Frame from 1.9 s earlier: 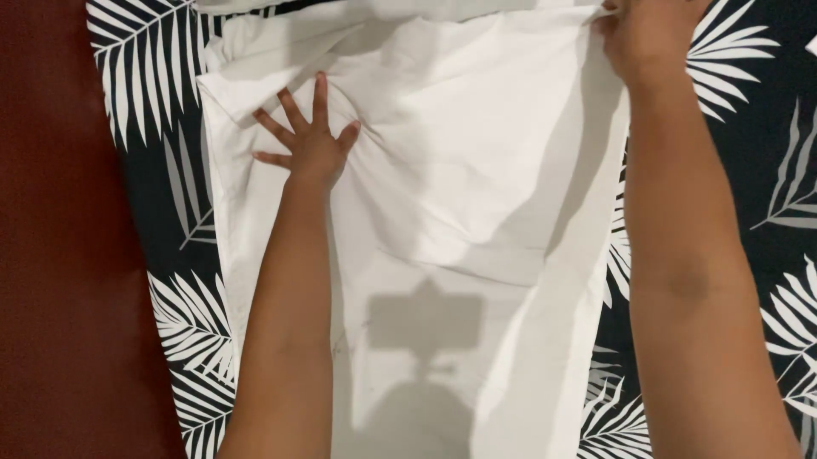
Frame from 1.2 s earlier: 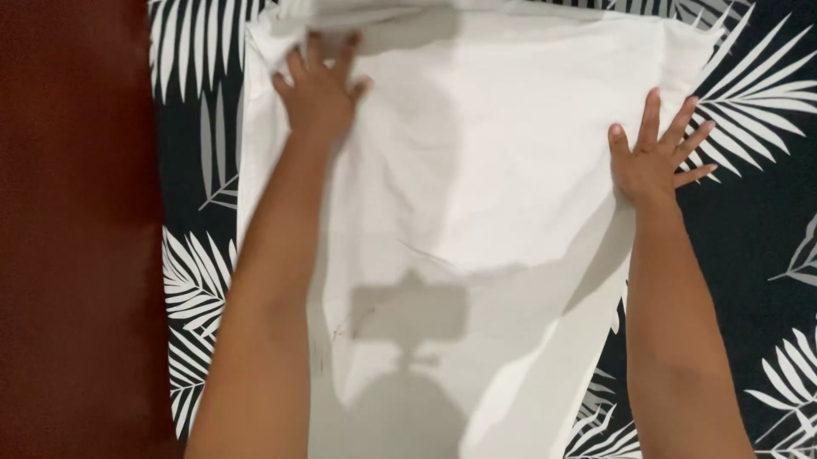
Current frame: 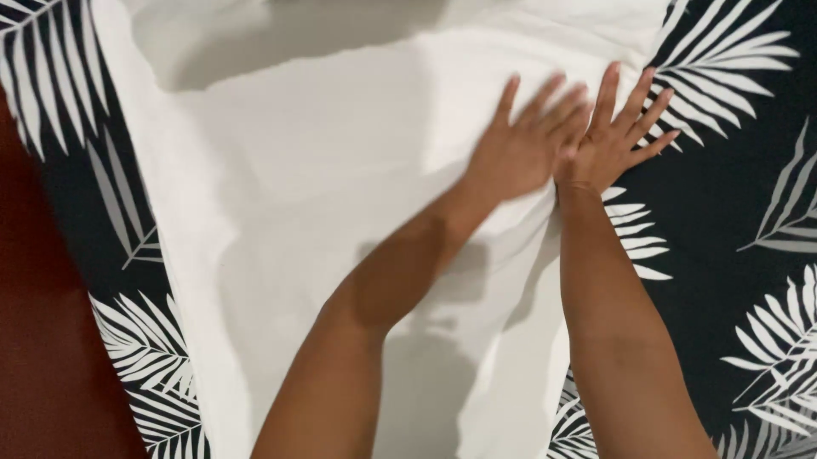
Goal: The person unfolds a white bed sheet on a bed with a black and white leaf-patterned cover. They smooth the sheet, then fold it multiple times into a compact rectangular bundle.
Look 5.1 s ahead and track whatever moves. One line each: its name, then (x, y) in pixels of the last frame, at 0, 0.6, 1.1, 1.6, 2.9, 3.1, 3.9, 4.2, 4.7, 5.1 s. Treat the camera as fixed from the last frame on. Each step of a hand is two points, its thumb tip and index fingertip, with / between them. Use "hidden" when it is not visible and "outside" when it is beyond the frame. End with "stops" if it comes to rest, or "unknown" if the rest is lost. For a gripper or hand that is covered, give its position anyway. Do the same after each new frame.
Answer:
left hand: (557, 142)/(573, 92) (372, 206)/(341, 165) (384, 197)/(356, 155) (490, 332)/(495, 298) (481, 354)/(474, 315) (390, 366)/(381, 329) (397, 175)/(400, 141) (454, 185)/(446, 149) (472, 135)/(456, 123) unknown
right hand: (585, 105)/(613, 66) (554, 131)/(574, 93) (543, 330)/(566, 298) (568, 345)/(583, 316) (556, 345)/(569, 315) (557, 344)/(572, 316) (543, 340)/(562, 310) (535, 331)/(554, 302) (527, 326)/(539, 296) (528, 335)/(539, 304)

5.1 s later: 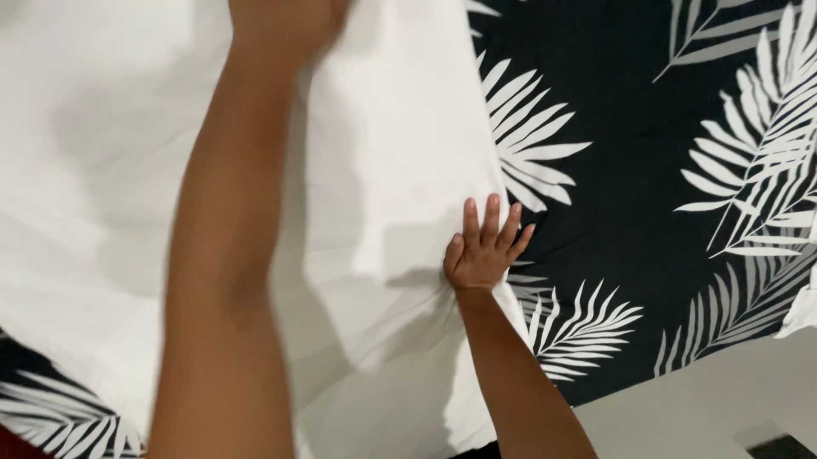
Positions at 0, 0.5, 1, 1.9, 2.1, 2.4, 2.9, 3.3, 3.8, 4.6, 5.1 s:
white bed sheet: (294, 217) (294, 217) (294, 217) (282, 278) (281, 301) (287, 332) (331, 429) outside (334, 438) (324, 391) (352, 373)
right hand: (459, 232)/(468, 197) (463, 247)/(477, 212) (460, 240)/(479, 199) (502, 439)/(513, 417) outside/(528, 452) outside outside outside outside/(538, 431) (528, 294)/(524, 277) (459, 311)/(452, 281)

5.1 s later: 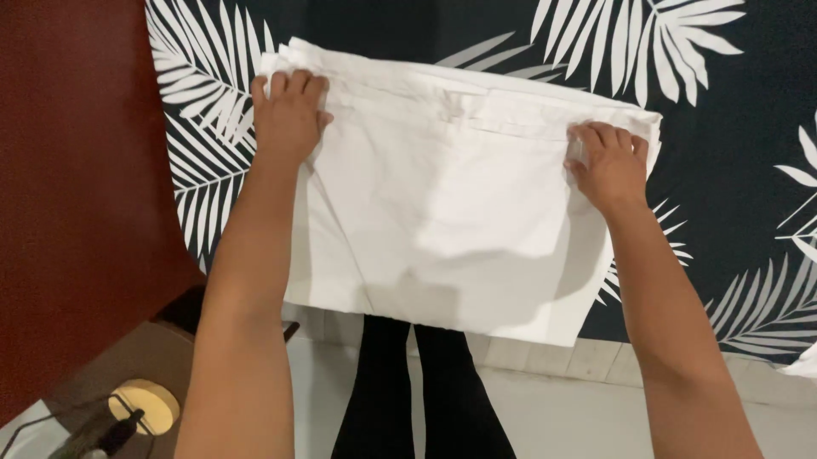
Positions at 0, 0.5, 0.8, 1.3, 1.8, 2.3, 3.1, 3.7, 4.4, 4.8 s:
white bed sheet: (447, 204) (427, 212) (431, 191) (444, 188) (455, 199) (464, 205) (454, 205) stops
left hand: (330, 116)/(321, 85) (266, 142)/(260, 131) (258, 60)/(247, 59) (243, 297)/(243, 296) (284, 323)/(283, 323) (274, 315)/(274, 319) (324, 178)/(311, 140) (389, 167)/(375, 131) (298, 97)/(288, 55) (453, 100)/(434, 88)
right hand: (570, 162)/(578, 128) (602, 159)/(613, 140) (642, 105)/(653, 93) (594, 309)/(608, 308) (600, 313)/(607, 317) (606, 318)/(609, 321) (512, 251)/(537, 223) (607, 150)/(628, 113) (620, 155)/(632, 120) (611, 152)/(623, 119)

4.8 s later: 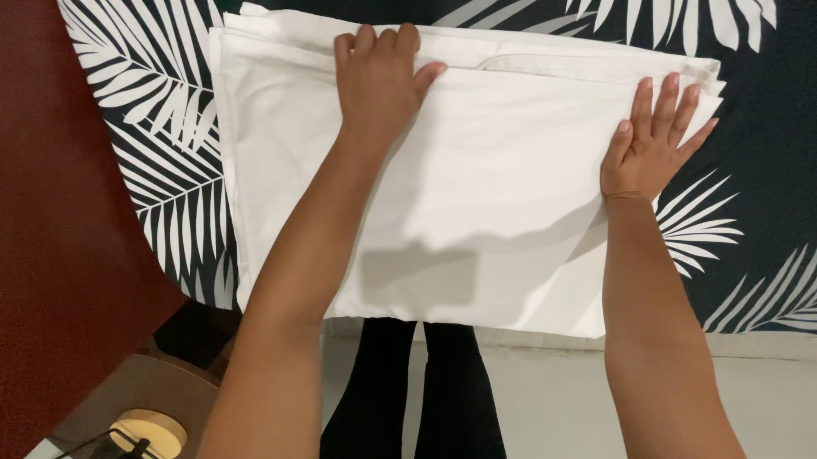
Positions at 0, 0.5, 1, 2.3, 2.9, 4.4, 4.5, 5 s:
white bed sheet: (447, 185) (447, 185) (447, 185) (447, 185) (447, 185) (447, 185) (447, 185) (423, 166)
left hand: (437, 63)/(414, 48) (455, 92)/(463, 47) (264, 65)/(241, 16) (265, 179)/(238, 145) (350, 273)/(333, 241) (325, 63)/(315, 17) (306, 58)/(294, 14) (245, 77)/(248, 61)
right hand: (628, 119)/(644, 77) (624, 119)/(638, 76) (627, 117)/(645, 75) (548, 265)/(566, 237) (564, 276)/(586, 249) (561, 94)/(591, 48) (582, 86)/(621, 30) (622, 114)/(648, 96)

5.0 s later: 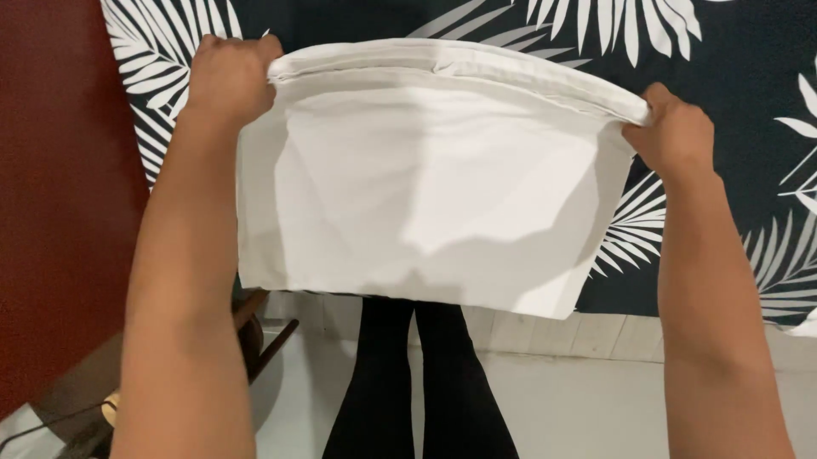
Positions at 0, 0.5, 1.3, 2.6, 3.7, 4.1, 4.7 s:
white bed sheet: (434, 179) (413, 226) (438, 243) (438, 226) (410, 217) (421, 203) (438, 186)
left hand: (261, 90)/(265, 74) (243, 242)/(249, 233) (529, 294)/(531, 252) (272, 155)/(255, 161) (222, 210)/(224, 226) (251, 99)/(247, 117) (281, 170)/(241, 149)
right hand: (625, 130)/(649, 114) (604, 274)/(600, 264) (574, 244)/(592, 212) (647, 187)/(655, 188) (646, 183)/(653, 191) (634, 178)/(646, 187) (617, 218)/(665, 219)

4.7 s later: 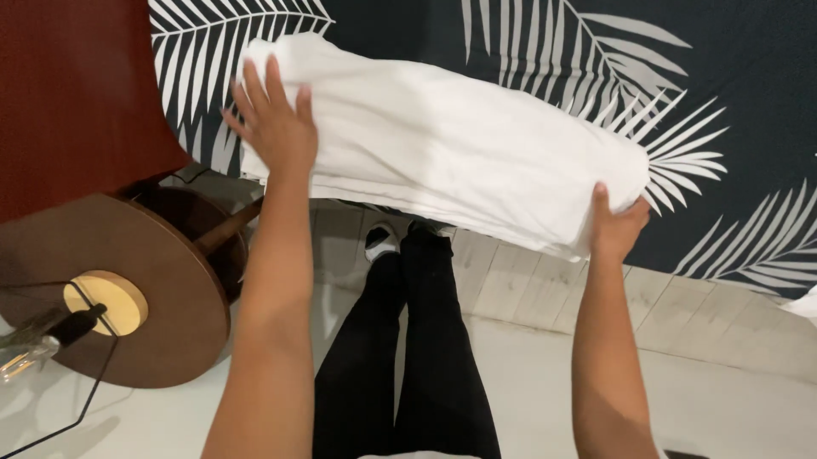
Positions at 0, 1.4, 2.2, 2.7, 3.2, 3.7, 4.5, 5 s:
white bed sheet: (440, 147) hidden (496, 104) (538, 125) (612, 9) (518, 122) (471, 171) (481, 182)
right hand: (602, 185)/(643, 190) (738, 179)/(730, 170) (651, 159)/(644, 162) outside/(809, 132) outside (679, 192)/(668, 196) (617, 292)/(609, 277) (613, 334)/(607, 318)

